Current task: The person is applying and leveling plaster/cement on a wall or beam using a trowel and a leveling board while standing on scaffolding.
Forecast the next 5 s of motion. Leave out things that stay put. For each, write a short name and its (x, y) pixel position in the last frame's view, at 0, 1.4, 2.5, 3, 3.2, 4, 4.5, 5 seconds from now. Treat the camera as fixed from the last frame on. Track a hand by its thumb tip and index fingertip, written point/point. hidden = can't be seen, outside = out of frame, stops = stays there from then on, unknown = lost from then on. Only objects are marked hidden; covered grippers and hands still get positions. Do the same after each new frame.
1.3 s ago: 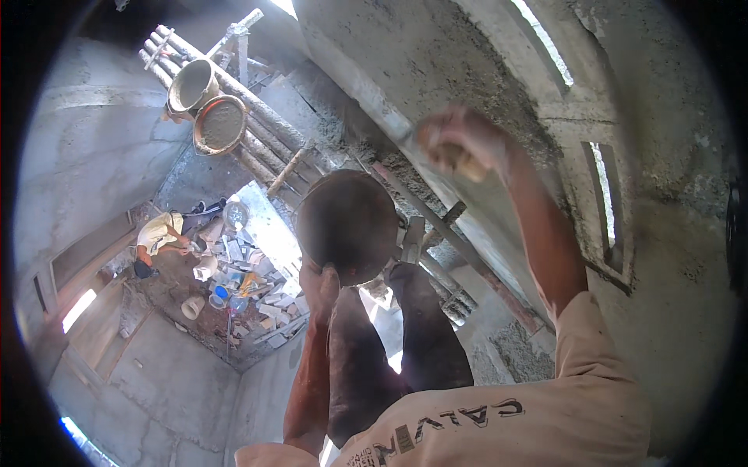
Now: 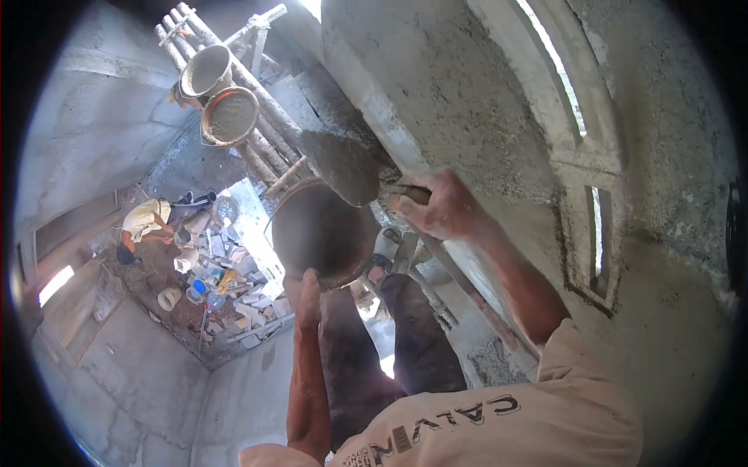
white mortar bucket: (324, 232) (351, 213) (374, 222) (338, 235) (323, 247) (392, 225) (394, 218) (331, 230)
trowel with wooden handle: (368, 179) (386, 192) (396, 242) (418, 181) (463, 170) (421, 236) (414, 222) (400, 189)
left hand: (312, 273)/(312, 259) (340, 251)/(339, 237) (361, 255)/(353, 238) (327, 267)/(324, 261) (315, 276)/(312, 269) (387, 256)/(364, 224) (376, 250)/(375, 236) (322, 258)/(315, 251)
right hand: (396, 196)/(402, 190) (400, 210)/(412, 208) (397, 246)/(404, 237) (432, 187)/(430, 189) (465, 186)/(460, 188) (425, 239)/(426, 232) (425, 245)/(432, 244) (404, 203)/(409, 202)

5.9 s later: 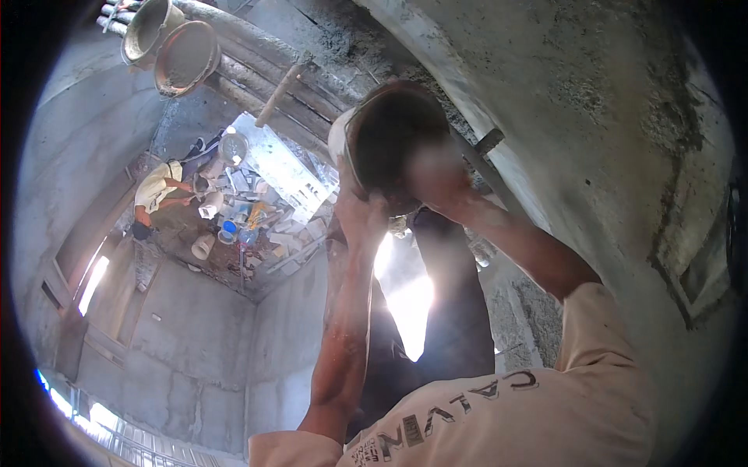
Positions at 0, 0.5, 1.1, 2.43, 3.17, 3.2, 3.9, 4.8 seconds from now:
white mortar bucket: (392, 146) (404, 138) (320, 164) (470, 207) (336, 231) (334, 235) (435, 243) (418, 240)
trowel with wooden handle: (409, 163) (418, 158) (408, 86) (515, 187) (504, 215) (509, 223) (511, 230) (552, 231)
left hand: (370, 185)/(355, 161) (382, 187)/(345, 146) (316, 207)/(310, 197) (430, 281)/(394, 203) (333, 296)/(331, 278) (327, 295)/(326, 281) (392, 306)/(360, 256) (378, 318)/(370, 276)
right hand: (427, 162)/(427, 153) (411, 184)/(424, 175) (417, 103)/(431, 101) (507, 225)/(513, 211) (532, 255)/(538, 235) (533, 255)/(535, 245) (524, 262)/(532, 241) (550, 282)/(563, 267)

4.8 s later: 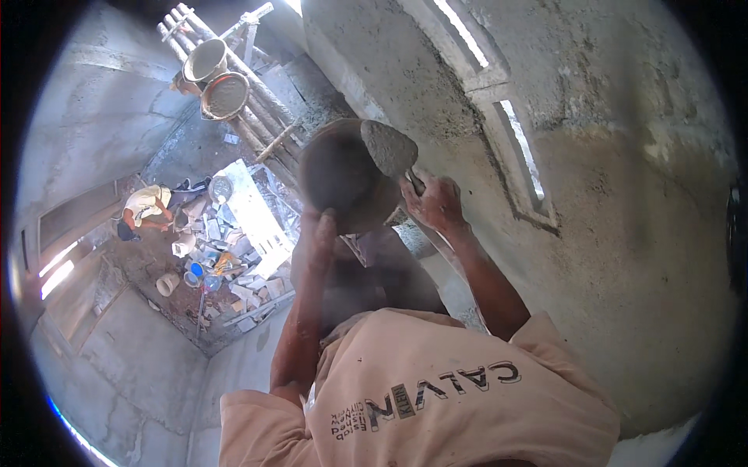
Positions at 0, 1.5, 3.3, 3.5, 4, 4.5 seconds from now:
white mortar bucket: (348, 175) (414, 168) (284, 219) (310, 202) (350, 193) (296, 163)
trowel with wooden handle: (400, 161) hidden (482, 196) (468, 233) (274, 116) (274, 116)
long leveling board: (442, 248) (442, 248) (442, 248) (442, 248) (442, 248) (393, 188)
left hand: (328, 214)/(326, 198) (385, 192)/(378, 144) (276, 246)/(267, 232) (301, 239)/(294, 223) (336, 226)/(334, 203) (292, 188)/(290, 190)
right hand: (404, 182)/(417, 186) (420, 195)/(427, 178) (490, 182)/(483, 186) (471, 238)/(472, 249) (431, 210)/(435, 212) (432, 241)/(431, 250)

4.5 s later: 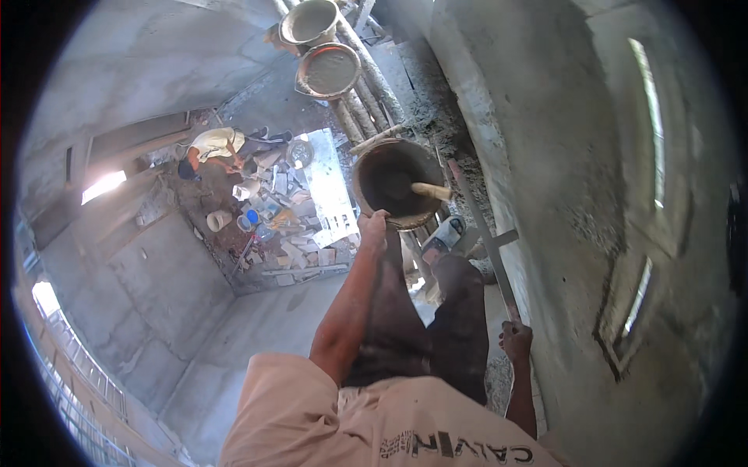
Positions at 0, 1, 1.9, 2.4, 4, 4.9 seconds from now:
white mortar bucket: (399, 183) (371, 114) stops
long leveling board: (496, 257) (506, 268) (497, 267) (508, 280) (610, 227) (640, 212)
left hand: (385, 209)/(382, 208) (365, 157)/(360, 159) (426, 227)/(422, 225) (464, 236)/(454, 229) outside outside
right hand: (508, 319)/(503, 326) (502, 320)/(513, 315) (508, 331)/(517, 327) (504, 395)/(518, 385) (543, 352)/(544, 337) (584, 306)/(581, 290)

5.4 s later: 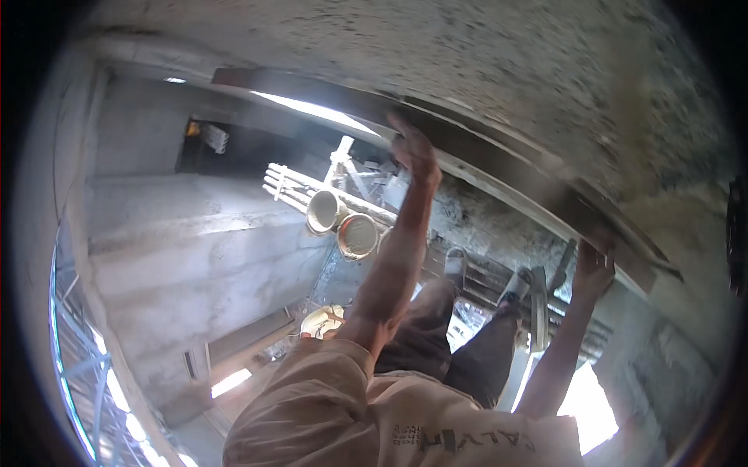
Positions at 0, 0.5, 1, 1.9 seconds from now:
long leveling board: (479, 152) (461, 147) (471, 160) (474, 160)
left hand: (394, 114)/(414, 130) (357, 115)/(368, 115) (372, 134)/(367, 129) (353, 117)/(355, 120)
right hand: (610, 245)/(605, 230) (587, 222)/(591, 211) (590, 227)/(588, 217) (576, 221)/(571, 210)

